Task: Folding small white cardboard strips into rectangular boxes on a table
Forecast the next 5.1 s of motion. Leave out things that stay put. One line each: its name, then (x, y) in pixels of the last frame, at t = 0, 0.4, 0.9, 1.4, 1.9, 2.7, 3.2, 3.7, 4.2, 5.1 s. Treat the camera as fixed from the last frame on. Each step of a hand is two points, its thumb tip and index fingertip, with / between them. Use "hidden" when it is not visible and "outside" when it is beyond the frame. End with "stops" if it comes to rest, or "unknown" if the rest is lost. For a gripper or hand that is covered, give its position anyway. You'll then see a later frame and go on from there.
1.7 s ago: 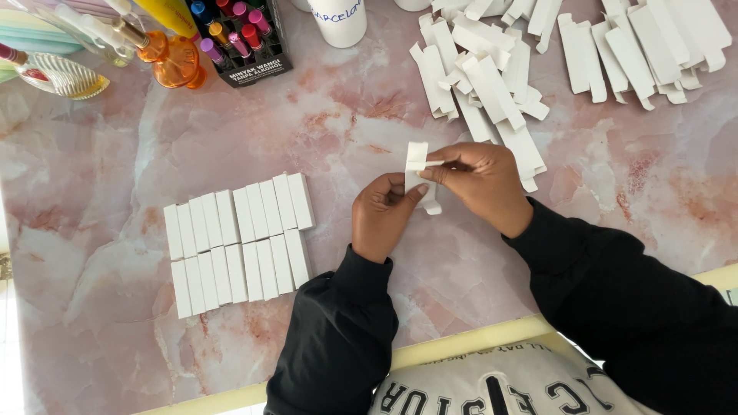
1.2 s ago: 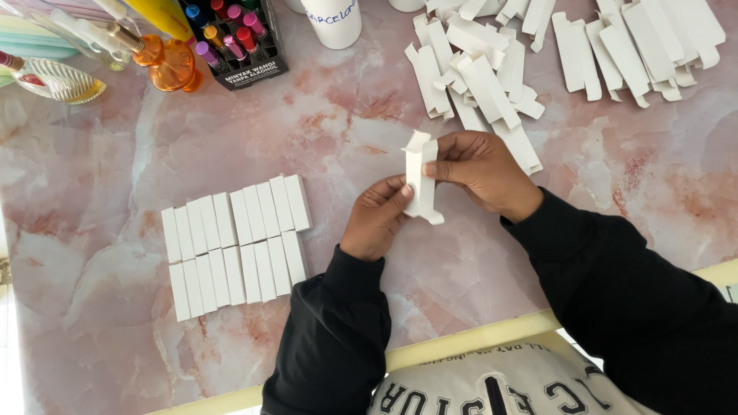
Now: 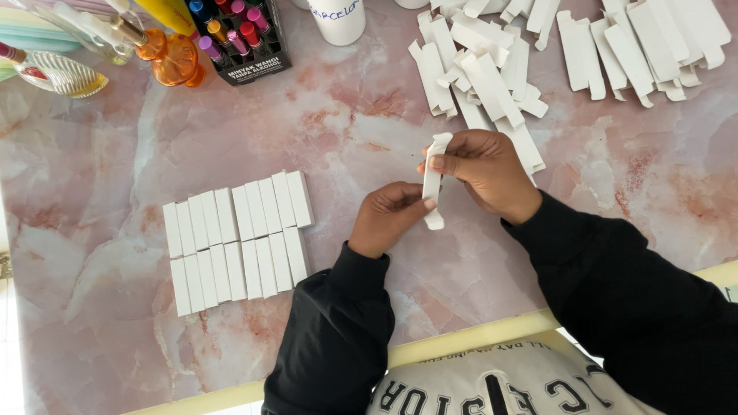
small white cardboard box: (434, 180) (422, 173) (408, 152) (433, 149) (423, 164) (392, 164) (413, 167) (410, 181) (408, 176) (421, 174)
left hand: (433, 200)/(431, 187) (428, 187)/(417, 178) (402, 173)/(395, 154) (421, 180)/(408, 145) (420, 181)/(414, 174) (426, 189)/(401, 149) (425, 187)/(412, 153) (400, 188)/(391, 147) (408, 188)/(378, 146) (437, 200)/(410, 145)
right hand: (425, 163)/(429, 152) (423, 170)/(428, 151) (422, 166)/(429, 123) (427, 159)/(426, 142) (426, 163)/(429, 150) (408, 176)/(413, 155) (408, 188)/(415, 150) (410, 187)/(410, 163) (418, 184)/(408, 159) (419, 183)/(421, 152)

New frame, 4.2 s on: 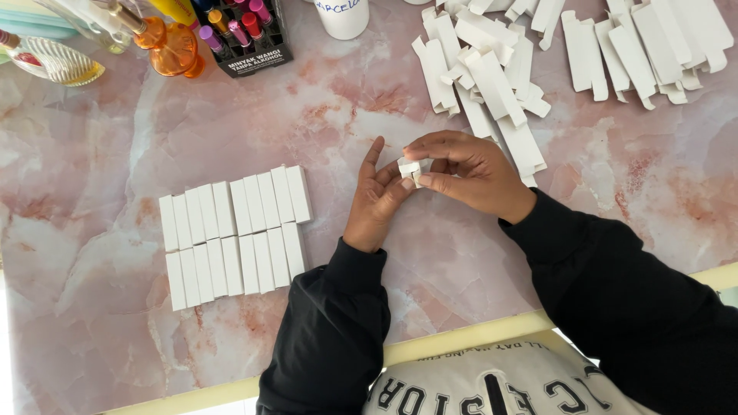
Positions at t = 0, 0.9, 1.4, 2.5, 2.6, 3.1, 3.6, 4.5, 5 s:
small white cardboard box: (411, 172) (424, 170) (410, 175) (424, 192) (423, 191) (422, 191) (420, 191) (410, 179) (383, 152)
left hand: (410, 184)/(380, 142) (439, 197)/(413, 140) (416, 183)/(411, 149) (429, 197)/(435, 176) (427, 194)/(433, 173) (428, 197)/(432, 173) (426, 194)/(431, 170) (421, 185)/(389, 140) (391, 168)/(392, 141)
right hand: (421, 180)/(411, 154) (422, 180)/(425, 148) (430, 168)/(431, 154) (446, 188)/(439, 179) (447, 186)/(439, 175) (444, 187)/(438, 177) (443, 189)/(438, 178) (427, 186)/(419, 160) (404, 211)/(396, 205)

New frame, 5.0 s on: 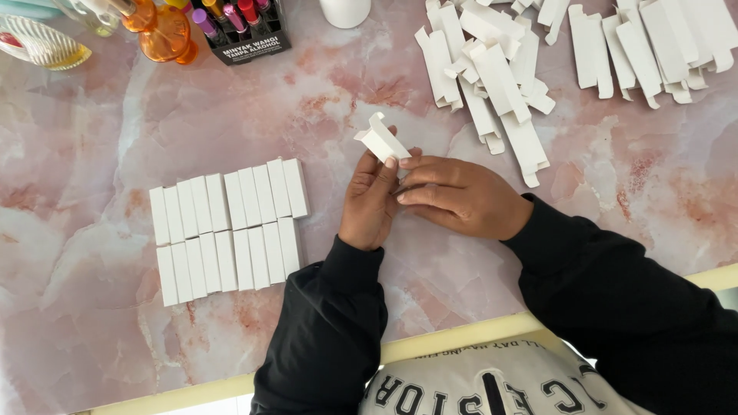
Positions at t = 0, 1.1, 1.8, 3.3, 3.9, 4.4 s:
small white cardboard box: (384, 143) (408, 175) (412, 166) (407, 171) (418, 178) (414, 177)
left hand: (391, 160)/(392, 132) (405, 182)/(385, 125) (415, 182)/(377, 125) (427, 179)/(414, 156) (438, 188)/(433, 165) (434, 184)/(427, 162)
right hand: (404, 205)/(397, 199) (419, 187)/(414, 164) (420, 183)/(419, 166) (427, 172)/(431, 164) (449, 179)/(438, 171) (443, 175)/(434, 173)

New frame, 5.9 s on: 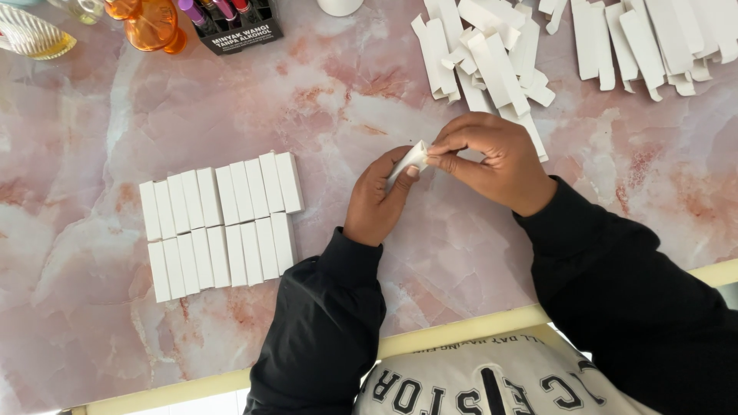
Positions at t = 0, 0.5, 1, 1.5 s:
small white cardboard box: (409, 161) (409, 161) (409, 160) (424, 149)
left hand: (415, 166)/(418, 151) (418, 163)/(417, 147) (418, 164)/(412, 143) (413, 167)/(412, 133)
right hand: (431, 158)/(433, 150) (429, 159)/(436, 159) (425, 155)/(429, 152) (425, 158)/(431, 118)

